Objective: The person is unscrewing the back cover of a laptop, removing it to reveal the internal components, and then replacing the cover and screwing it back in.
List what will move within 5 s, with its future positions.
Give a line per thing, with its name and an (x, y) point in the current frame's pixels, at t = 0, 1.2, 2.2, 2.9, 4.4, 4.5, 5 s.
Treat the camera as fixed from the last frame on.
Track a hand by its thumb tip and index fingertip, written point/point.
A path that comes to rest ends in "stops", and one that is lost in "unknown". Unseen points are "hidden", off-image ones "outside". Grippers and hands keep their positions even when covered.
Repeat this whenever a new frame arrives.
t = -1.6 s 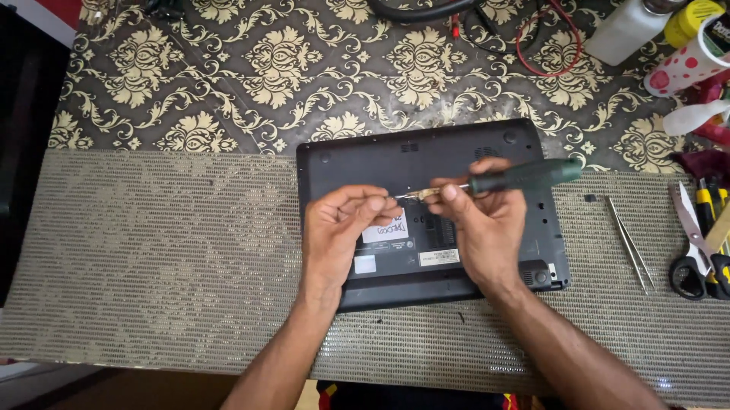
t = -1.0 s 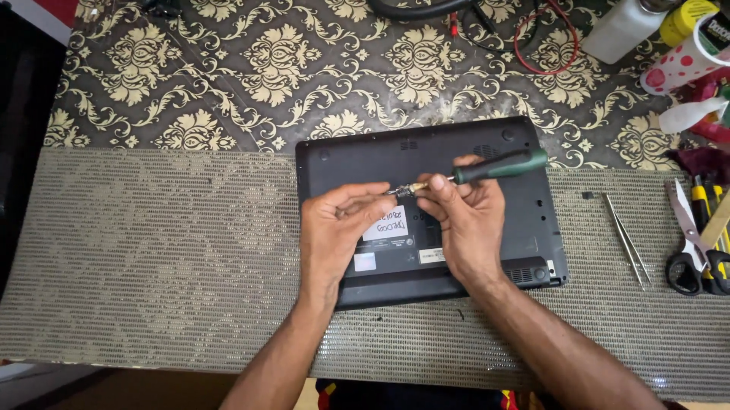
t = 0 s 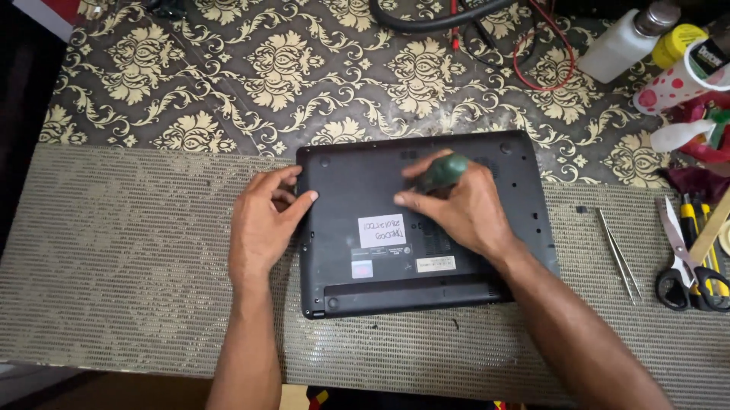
green-handled screwdriver: (437, 177) (431, 180) (422, 177) (418, 169) (511, 223) (512, 219) (488, 223)
left hand: (309, 198)/(296, 172) (308, 200)/(293, 174) (310, 198)/(294, 173) (310, 200)/(297, 175) (382, 241)/(383, 224) (392, 243)/(393, 228) (400, 248)/(402, 235)
right hand: (401, 202)/(406, 174) (404, 199)/(408, 185) (408, 199)/(412, 193) (405, 193)/(406, 186) (449, 242)/(459, 214) (464, 232)/(477, 210) (456, 233)/(461, 214)

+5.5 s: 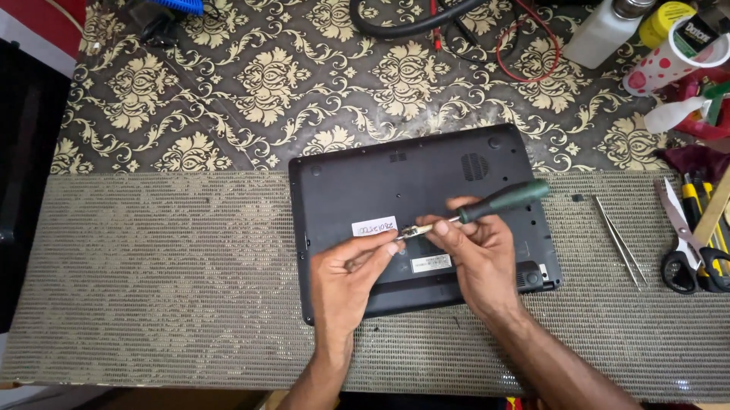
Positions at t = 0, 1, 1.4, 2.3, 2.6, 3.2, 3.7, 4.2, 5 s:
green-handled screwdriver: (477, 210) (566, 141) (552, 150) (563, 146) (562, 152) (548, 143) (544, 145) (556, 152) (549, 153)
tiny laptop screw: (399, 236) (510, 174) hidden hidden hidden hidden hidden hidden hidden
left hand: (397, 251)/(393, 230) (290, 242)/(279, 217) stops
right hand: (442, 228)/(449, 202) (522, 165)/(539, 135) (503, 175)/(520, 159) (512, 169)/(522, 158) (510, 173)/(525, 166) (516, 171)/(527, 166) (512, 169)/(524, 173) (516, 171)/(519, 161) (516, 174)/(516, 158)

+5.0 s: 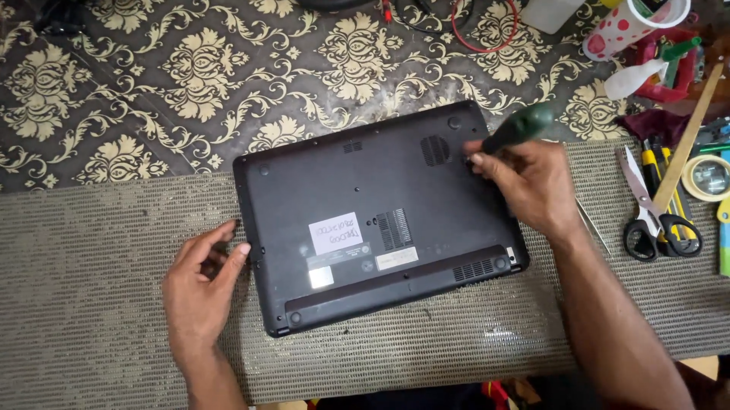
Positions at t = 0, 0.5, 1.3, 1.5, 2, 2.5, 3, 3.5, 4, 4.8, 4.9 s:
green-handled screwdriver: (508, 134) (513, 127) (512, 122) (559, 124) (469, 217) (465, 219) (462, 227) (448, 228) (487, 233) (476, 239) (474, 239)
tiny laptop screw: hidden hidden hidden hidden hidden hidden hidden (382, 292) (381, 280) (378, 265) (378, 267)
left hand: (244, 255)/(229, 226) (244, 254)/(230, 226) (244, 256)/(229, 227) (232, 253)/(220, 228) (382, 290)/(379, 267) (385, 290)/(382, 270) (386, 289)/(386, 265) (378, 291)/(381, 287) (353, 284)/(350, 275) (376, 277)/(378, 261) (373, 275)/(375, 260)
right hand: (475, 159)/(474, 142) (471, 166)/(472, 143) (474, 156)/(491, 156) (494, 147)/(505, 134) (433, 245)/(445, 212) (424, 250)/(440, 214) (424, 254)/(438, 214) (412, 267)/(418, 227) (460, 253)/(460, 216) (475, 249)/(544, 185) (476, 247)/(539, 184)

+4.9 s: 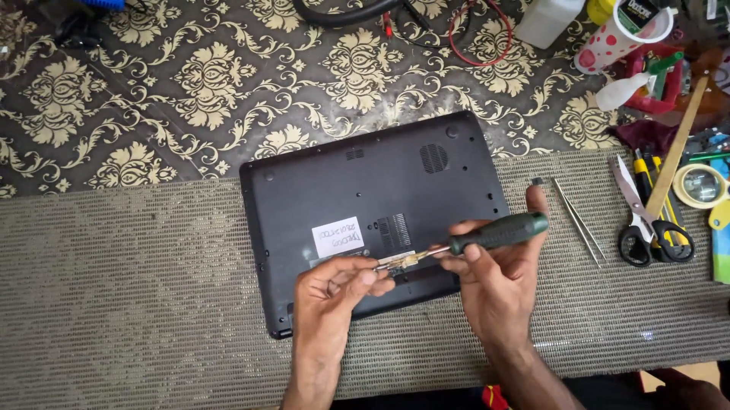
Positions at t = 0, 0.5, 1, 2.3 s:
green-handled screwdriver: (470, 241) (462, 238) (471, 230) (556, 194)
tiny laptop screw: (378, 269) (375, 264) (384, 264) (502, 207)
left hand: (372, 276)/(375, 262) (372, 277)/(366, 260) (389, 286)/(372, 245) (256, 261)/(242, 236)
right hand: (472, 249)/(532, 189) (462, 242)/(504, 194) (447, 242)/(466, 208) (511, 202)/(535, 179)

